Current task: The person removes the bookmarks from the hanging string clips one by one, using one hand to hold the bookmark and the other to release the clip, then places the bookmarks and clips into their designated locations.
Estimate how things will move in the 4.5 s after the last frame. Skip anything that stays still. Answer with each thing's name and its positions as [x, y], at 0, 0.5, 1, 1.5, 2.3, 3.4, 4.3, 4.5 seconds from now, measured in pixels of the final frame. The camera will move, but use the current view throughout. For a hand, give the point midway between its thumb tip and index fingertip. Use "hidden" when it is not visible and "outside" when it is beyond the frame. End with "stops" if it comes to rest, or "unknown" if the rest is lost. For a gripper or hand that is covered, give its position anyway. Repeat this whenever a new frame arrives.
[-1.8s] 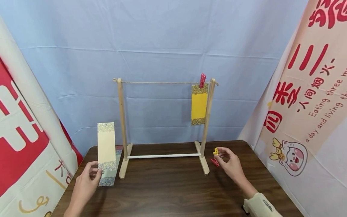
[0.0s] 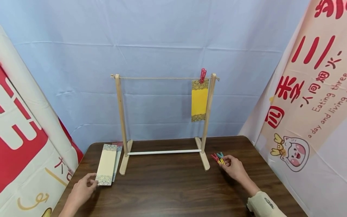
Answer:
cream bookmark with patterned ends: [106, 164] [110, 167] [110, 167] [111, 168] [111, 168] [110, 170] [108, 172] [108, 172]
left hand: [102, 177] [104, 180] [104, 181] [104, 182] [102, 182] [103, 182] [125, 168] [130, 164]
right hand: [225, 162] [225, 163] [225, 163] [225, 163] [225, 164] [225, 163] [221, 148] [221, 144]

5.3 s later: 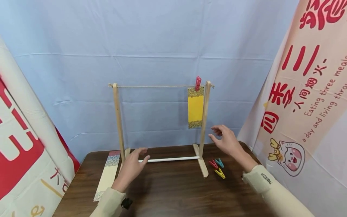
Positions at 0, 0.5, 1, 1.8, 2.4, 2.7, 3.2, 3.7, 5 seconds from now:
left hand: [153, 152] [160, 146] [168, 141] [178, 136] [184, 132] [186, 131] [188, 130] [191, 126] [194, 125]
right hand: [214, 133] [212, 126] [212, 120] [211, 112] [210, 106] [209, 103] [209, 99] [208, 93] [205, 82]

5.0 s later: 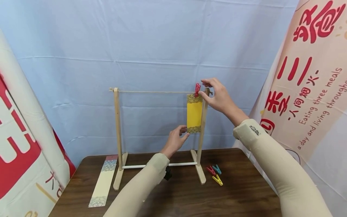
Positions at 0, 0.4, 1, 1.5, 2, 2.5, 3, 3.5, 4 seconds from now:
yellow bookmark with patterned ends: [194, 114] [194, 114] [194, 114] [194, 115] [194, 115] [194, 114] [192, 115] [191, 117] [188, 120]
left hand: [192, 130] [193, 130] [193, 129] [193, 130] [193, 131] [192, 130] [191, 131] [190, 133] [187, 137]

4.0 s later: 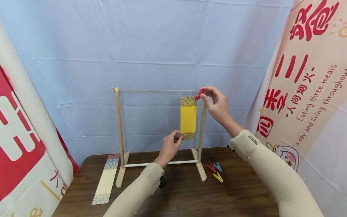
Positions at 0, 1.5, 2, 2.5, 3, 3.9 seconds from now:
yellow bookmark with patterned ends: [188, 119] [173, 129] [168, 131] [163, 134] [156, 140] [140, 147]
red clothespin: [200, 94] [200, 116] [199, 123] [198, 129] [199, 134] [201, 142]
left hand: [187, 136] [173, 146] [168, 149] [162, 153] [156, 158] [139, 166]
right hand: [205, 93] [204, 115] [203, 122] [202, 128] [202, 134] [205, 141]

